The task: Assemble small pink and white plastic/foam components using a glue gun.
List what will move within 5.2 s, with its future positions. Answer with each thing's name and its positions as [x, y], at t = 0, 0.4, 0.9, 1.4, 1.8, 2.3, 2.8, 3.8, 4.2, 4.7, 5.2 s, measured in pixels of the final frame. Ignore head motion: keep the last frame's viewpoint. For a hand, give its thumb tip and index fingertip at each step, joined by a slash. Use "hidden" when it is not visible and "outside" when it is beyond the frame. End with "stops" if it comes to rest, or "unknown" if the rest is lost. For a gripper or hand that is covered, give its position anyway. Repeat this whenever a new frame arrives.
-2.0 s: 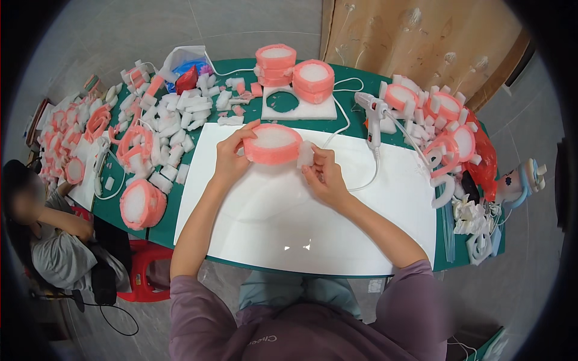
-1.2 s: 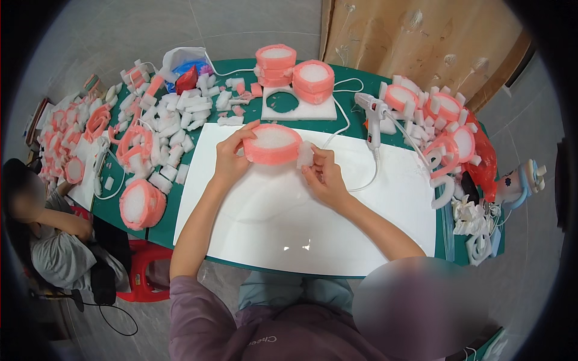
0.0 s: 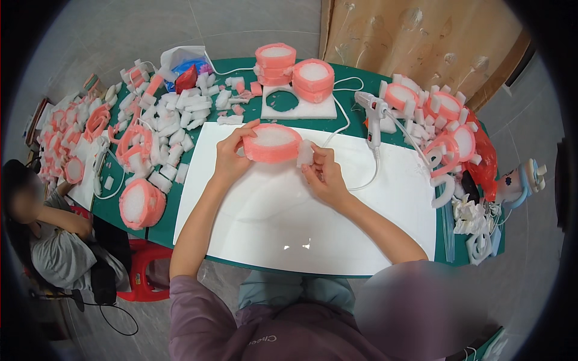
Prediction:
left hand: [260, 148]/[254, 135] [261, 148]/[255, 135] [266, 159]/[260, 134] [266, 160]/[261, 134] [268, 161]/[261, 135] [266, 156]/[260, 135] [267, 155]/[262, 133] [269, 158]/[262, 133] [263, 154]/[261, 134] [260, 151]/[263, 131] [259, 149]/[261, 135]

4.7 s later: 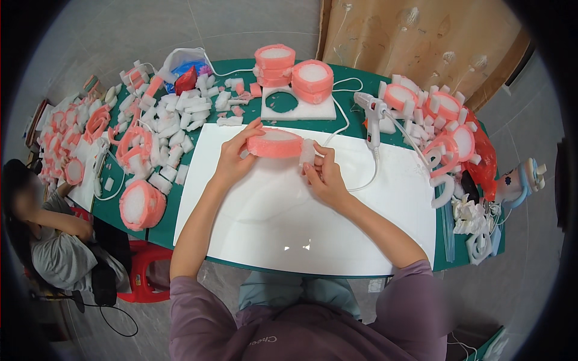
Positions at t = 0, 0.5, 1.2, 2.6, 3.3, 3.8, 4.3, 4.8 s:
right hand: [304, 167]/[313, 146] [304, 170]/[311, 149] [302, 174]/[309, 154] stops

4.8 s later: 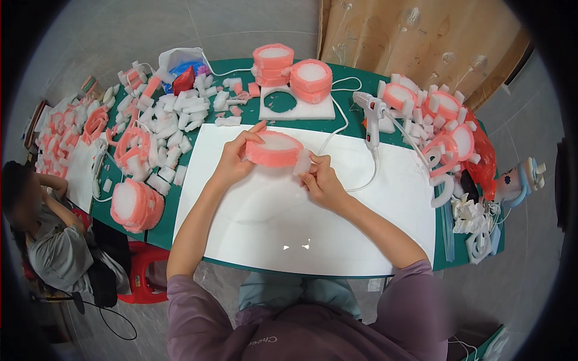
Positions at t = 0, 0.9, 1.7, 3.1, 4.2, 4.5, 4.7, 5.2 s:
pink foam ring with white center: [274, 148] hidden [272, 145] [273, 150] [256, 138] [271, 143] stops
white foam block: [303, 163] [301, 162] [302, 159] [303, 168] [266, 165] [273, 170] stops
right hand: [301, 174]/[307, 159] [300, 175]/[305, 157] [301, 172]/[306, 154] [304, 179]/[306, 159] [303, 174]/[299, 158] [322, 159]/[316, 158] [356, 157]/[354, 152] [369, 120]/[378, 116]

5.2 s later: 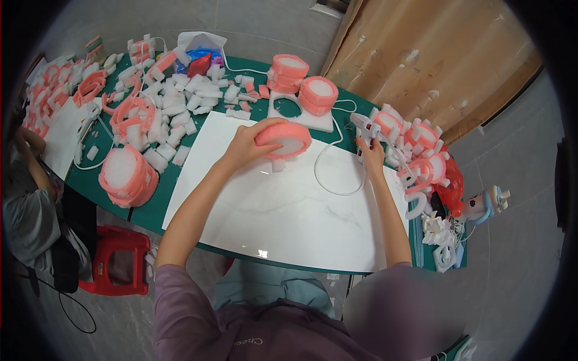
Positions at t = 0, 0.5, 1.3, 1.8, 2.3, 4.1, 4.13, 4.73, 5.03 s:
white hot glue gun: [367, 130] [388, 133] [342, 156] [343, 158] [341, 161] [368, 133] [367, 132] stops
right hand: [360, 139]/[367, 137] [375, 144]/[374, 140] [331, 173]/[336, 173] [332, 178]/[338, 176] [332, 181]/[331, 178] [358, 157]/[377, 145] [358, 162]/[378, 147] [192, 199]/[185, 191] [180, 162]/[178, 161]

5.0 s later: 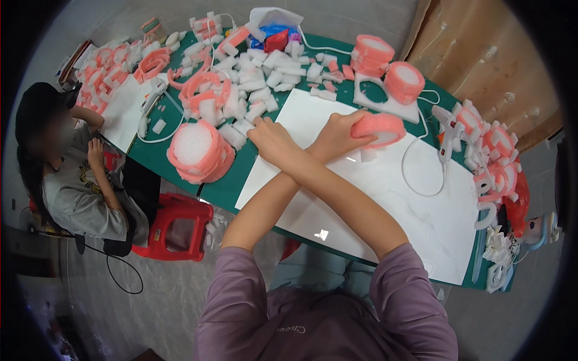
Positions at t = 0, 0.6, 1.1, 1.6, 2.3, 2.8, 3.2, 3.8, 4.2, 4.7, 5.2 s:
pink foam ring with white center: [377, 130] [381, 133] [383, 135] [369, 127] [364, 129] [364, 129] [367, 130] [373, 131] [373, 130] [369, 128] [367, 127]
white foam block: [258, 131] [253, 127] [250, 123] [385, 110] [391, 117] [384, 122] [387, 124] [391, 126] [393, 126] [387, 124] [383, 123]
right hand: [259, 139]/[256, 138] [261, 138]/[255, 128] [253, 131]/[254, 115] [393, 124]/[396, 113] [395, 137]/[397, 116] [388, 141]/[388, 120] [390, 143]/[388, 121] [396, 143]/[395, 127] [393, 140]/[395, 126] [379, 137]/[388, 122] [377, 138]/[388, 122]

